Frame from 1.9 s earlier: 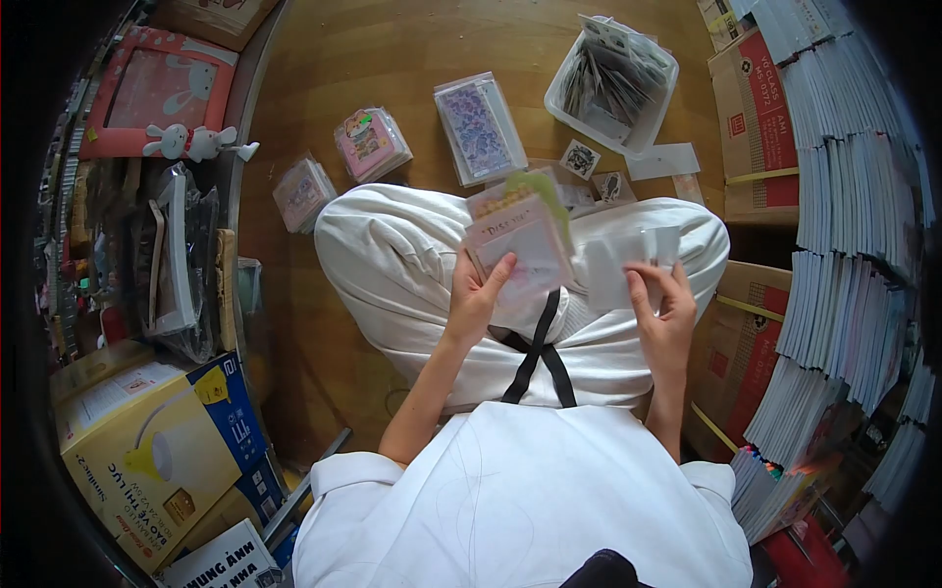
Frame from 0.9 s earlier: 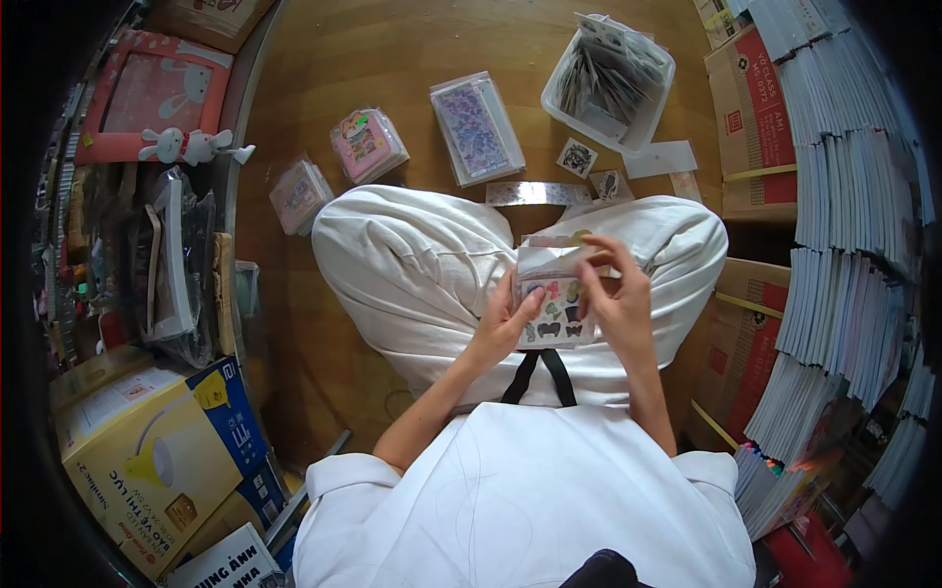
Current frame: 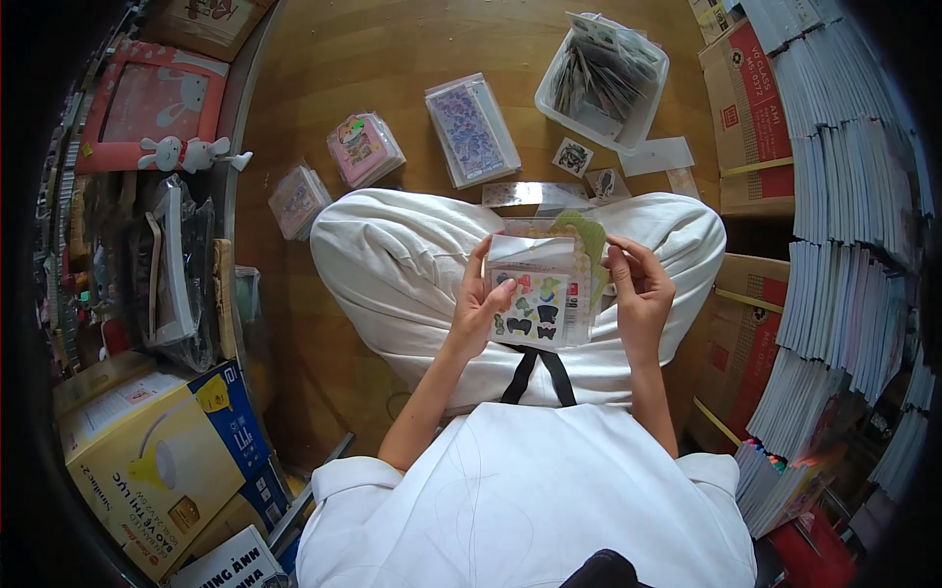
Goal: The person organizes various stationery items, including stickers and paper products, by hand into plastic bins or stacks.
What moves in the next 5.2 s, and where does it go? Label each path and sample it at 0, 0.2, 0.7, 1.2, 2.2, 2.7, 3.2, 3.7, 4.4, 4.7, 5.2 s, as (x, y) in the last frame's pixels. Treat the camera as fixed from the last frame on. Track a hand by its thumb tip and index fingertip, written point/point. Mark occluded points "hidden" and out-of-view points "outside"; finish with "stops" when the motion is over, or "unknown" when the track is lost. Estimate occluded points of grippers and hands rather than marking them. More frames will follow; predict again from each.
stack of assorted sticker packs: (539, 282) (534, 279) (536, 271) (551, 281) (524, 274) (426, 260) (490, 262) (540, 303) (474, 276) (477, 272) (482, 265)
green and white sticker pack: (580, 265) (589, 264) (645, 276) (542, 288) (526, 277) (429, 267) (493, 266) (543, 306) (491, 284) (496, 279) (503, 272)
long gray bubble sticker sheet: (531, 194) (531, 194) (531, 194) (531, 194) (531, 194) (532, 194) (611, 268) (535, 279) (459, 266) (463, 261) (469, 254)
small clear pack with black sticker: (605, 185) (605, 185) (605, 185) (605, 185) (605, 185) (605, 185) (605, 185) (605, 185) (587, 189) (580, 190) (558, 245)
left hand: (511, 280)/(498, 239) (507, 282)/(490, 237) (505, 278)/(491, 238) (539, 280)/(526, 250) (525, 283)/(518, 263) (420, 272)/(415, 258) (482, 271)/(481, 253) (535, 319)/(531, 284) (470, 294)/(463, 268) unknown
right hand: (614, 253)/(606, 242) (625, 251)/(623, 235) (706, 252)/(704, 237) (573, 259)/(577, 246) (542, 279)/(547, 259) (573, 203)/(573, 184) (638, 243)/(641, 234) (569, 242)/(541, 243) (605, 191)/(614, 180) (583, 206)/(582, 175) (572, 224)/(564, 219)

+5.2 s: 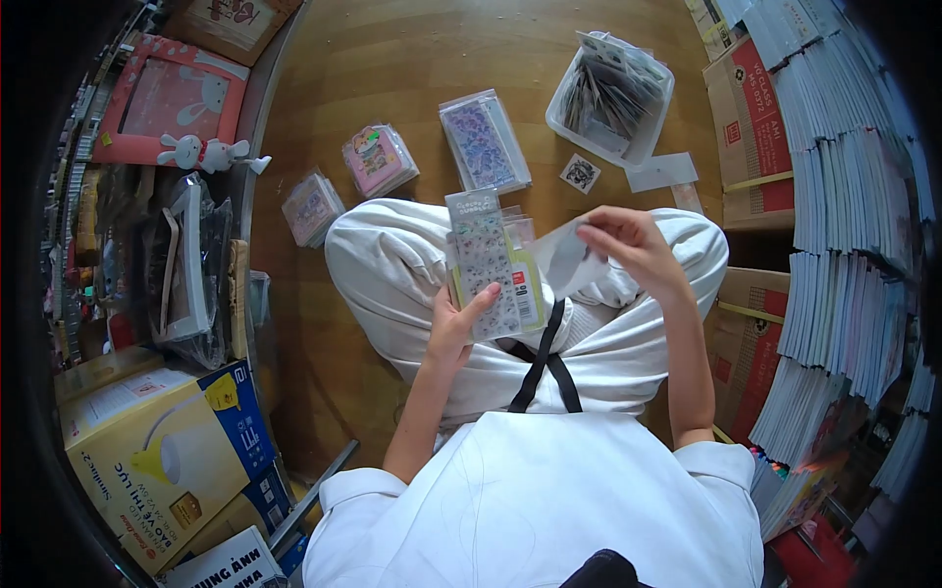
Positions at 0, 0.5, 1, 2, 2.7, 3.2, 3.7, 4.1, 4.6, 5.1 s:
stack of assorted sticker packs: (495, 275) (507, 264) (465, 268) (474, 274) (489, 279) (544, 267) (545, 275) (546, 287) (541, 289) (548, 309)
green and white sticker pack: (515, 282) (532, 263) (489, 272) (498, 277) (512, 281) hidden hidden hidden hidden hidden
long gray bubble sticker sheet: (483, 263) (490, 245) (445, 249) (457, 260) (475, 264) (542, 247) (542, 254) (547, 261) (534, 263) (549, 284)
small clear pack with black sticker: (570, 256) (515, 300) (476, 298) (479, 310) (493, 313) hidden hidden hidden hidden hidden
small square black-and-white sticker pack: (580, 173) (580, 173) (580, 173) (575, 188) (574, 193) (561, 302) (551, 311) (546, 320) (542, 325) (539, 344)
left hand: (494, 290)/(488, 269) (467, 268)/(495, 256) (463, 281)/(456, 265) (471, 291)/(464, 273) (486, 293)/(482, 276) (536, 277)/(538, 265) (551, 292)/(541, 267) (547, 300)/(539, 276) (545, 310)/(537, 292) (549, 338)/(542, 307)
right hand: (582, 236)/(574, 231) (521, 342)/(512, 334) (576, 207)/(582, 190) (577, 204)/(588, 173) (573, 200)/(583, 175) (572, 306)/(575, 275) (568, 296)/(581, 253) (555, 304)/(570, 282) (555, 316)/(558, 289) (604, 268)/(593, 253)

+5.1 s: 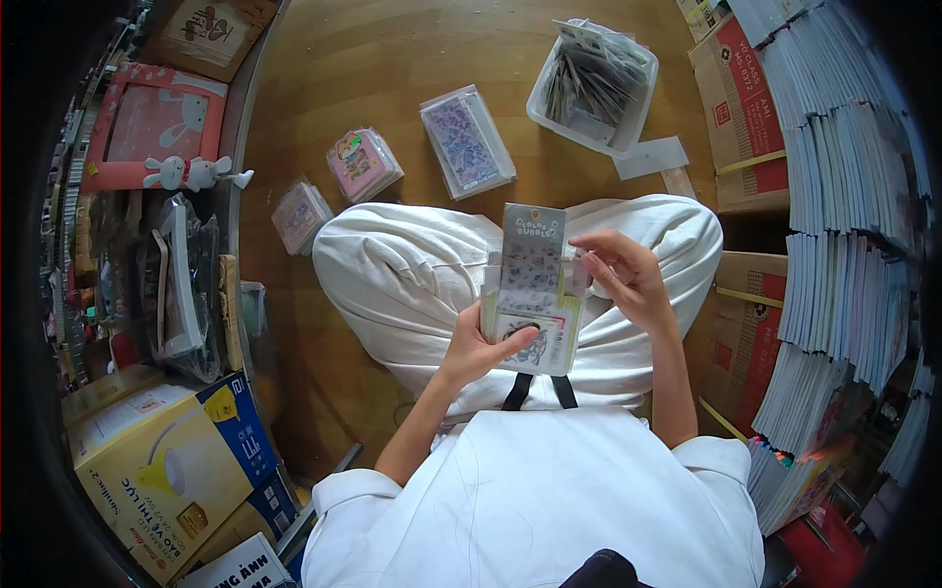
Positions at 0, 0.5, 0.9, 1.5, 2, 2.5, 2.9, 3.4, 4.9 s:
stack of assorted sticker packs: (533, 306) (536, 308) (556, 329) (564, 325) (540, 302) (540, 302) (537, 302) (522, 284) (518, 232)
long gray bubble sticker sheet: (530, 281) (538, 282) (556, 301) (568, 299) (539, 278) (540, 279) (537, 277) (520, 262) (511, 214)
small square black-and-white sticker pack: (524, 343) (528, 344) (533, 367) (543, 364) (529, 341) (531, 341) (530, 341) (526, 320) (529, 263)
left hand: (535, 335)/(528, 303) (537, 337)/(529, 305) (540, 357)/(544, 319) (553, 355)/(554, 324) (541, 333)/(533, 306) (542, 334)/(533, 307) (540, 329)/(532, 304) (531, 307)/(524, 288) (518, 261)/(506, 238)
right hand: (587, 261)/(575, 246) (586, 254)/(583, 249) (646, 330)/(548, 254) (627, 338)/(540, 232) (607, 260)/(590, 242) (593, 258)/(582, 253) (592, 248)/(578, 235) (567, 272)/(550, 258) (537, 244)/(538, 237)

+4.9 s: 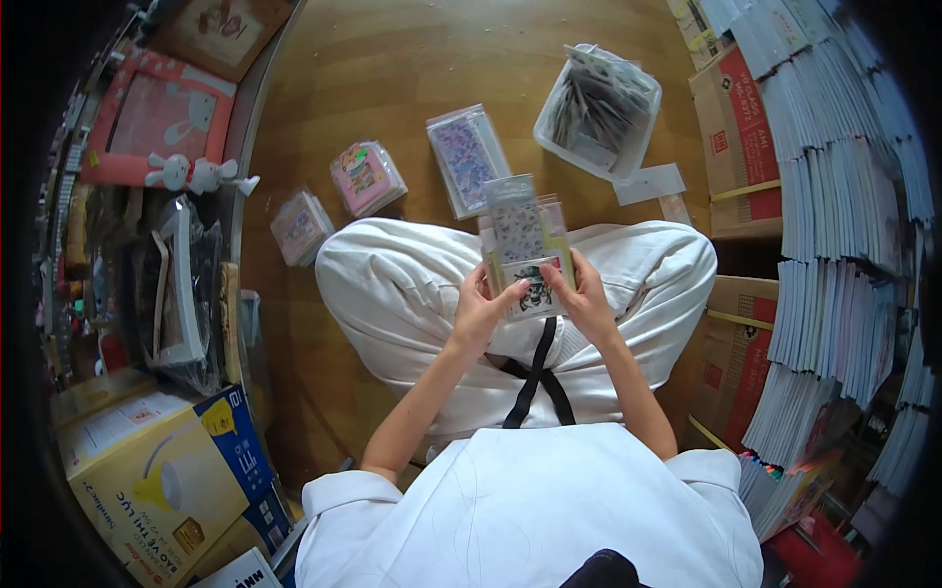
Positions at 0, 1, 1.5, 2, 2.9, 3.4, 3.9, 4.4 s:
stack of assorted sticker packs: (525, 256) (564, 185) (549, 160) stops
long gray bubble sticker sheet: (520, 238) (559, 170) (540, 145) stops
small square black-and-white sticker pack: (534, 287) (573, 201) (557, 173) (563, 169) (556, 171) stops
white plastic bin of stickers: (598, 113) (609, 89) (613, 79) stops
long pale sticker sheet with white back: (648, 184) (648, 184) (648, 184) (638, 184) (510, 166) (467, 166) stops
narrow peach sticker strip: (674, 210) (674, 210) (674, 210) (674, 210) (674, 210) (674, 210) (665, 195) (655, 176)
left hand: (524, 285)/(513, 261) (576, 196)/(566, 189) (557, 171)/(513, 152) (563, 172)/(557, 169) (499, 171)/(494, 163) (467, 167)/(449, 131) (479, 170)/(461, 139) (447, 150)/(416, 144)
right hand: (545, 269)/(545, 262) (639, 147)/(635, 145) (644, 134)/(641, 132) (673, 186)/(688, 176) (538, 180)/(542, 165) (483, 177)/(491, 166) (658, 182)/(675, 172) (661, 183)/(667, 166)

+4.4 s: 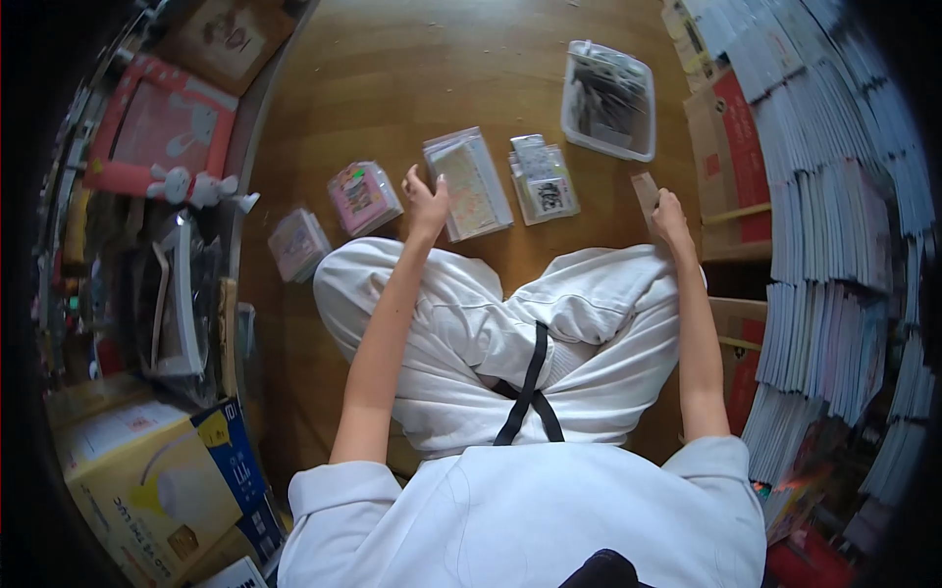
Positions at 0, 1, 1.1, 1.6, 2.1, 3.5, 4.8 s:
bunch of lilac cartoon sticker packs: hidden hidden hidden (617, 99) (625, 95) (685, 350) (684, 362)
left hand: (443, 174)/(413, 166) (469, 180)/(457, 151) (464, 174)/(451, 148) (457, 168)/(446, 149) (454, 168)/(448, 156) (676, 364)/(686, 329) (662, 348)/(678, 308)
right hand: (653, 207)/(659, 189) (596, 97)/(615, 69) (619, 98)/(635, 69) (609, 109)/(617, 91) (641, 85)/(645, 80) (724, 364)/(724, 358) (687, 402)/(704, 371)

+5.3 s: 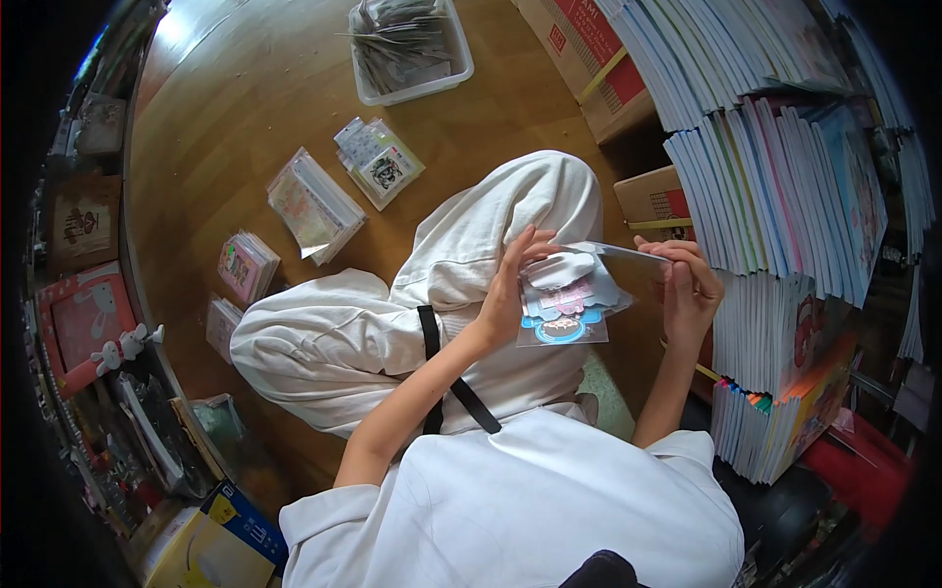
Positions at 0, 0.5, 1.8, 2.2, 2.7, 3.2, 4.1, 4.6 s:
bunch of lilac cartoon sticker packs: (567, 297) (573, 287) (582, 264) (582, 284) (581, 287) (578, 282) (522, 281) (355, 290)
blue cartoon sticker pack: (562, 323) (560, 317) hidden (583, 301) (577, 309) (575, 295) (630, 301) (483, 210)
left hand: (546, 278)/(532, 228) (549, 282)/(563, 259) (586, 283)/(572, 260) (563, 288)/(570, 264) (556, 291)/(567, 266) (561, 292)/(566, 261) (542, 318)/(534, 283) (381, 309)/(370, 288)
right hand: (665, 263)/(656, 256) (657, 270)/(601, 259) (604, 269)/(607, 260) (604, 298)/(628, 268) (603, 320)/(602, 315) (610, 301)/(615, 296) (680, 259)/(677, 246) (496, 152)/(488, 146)

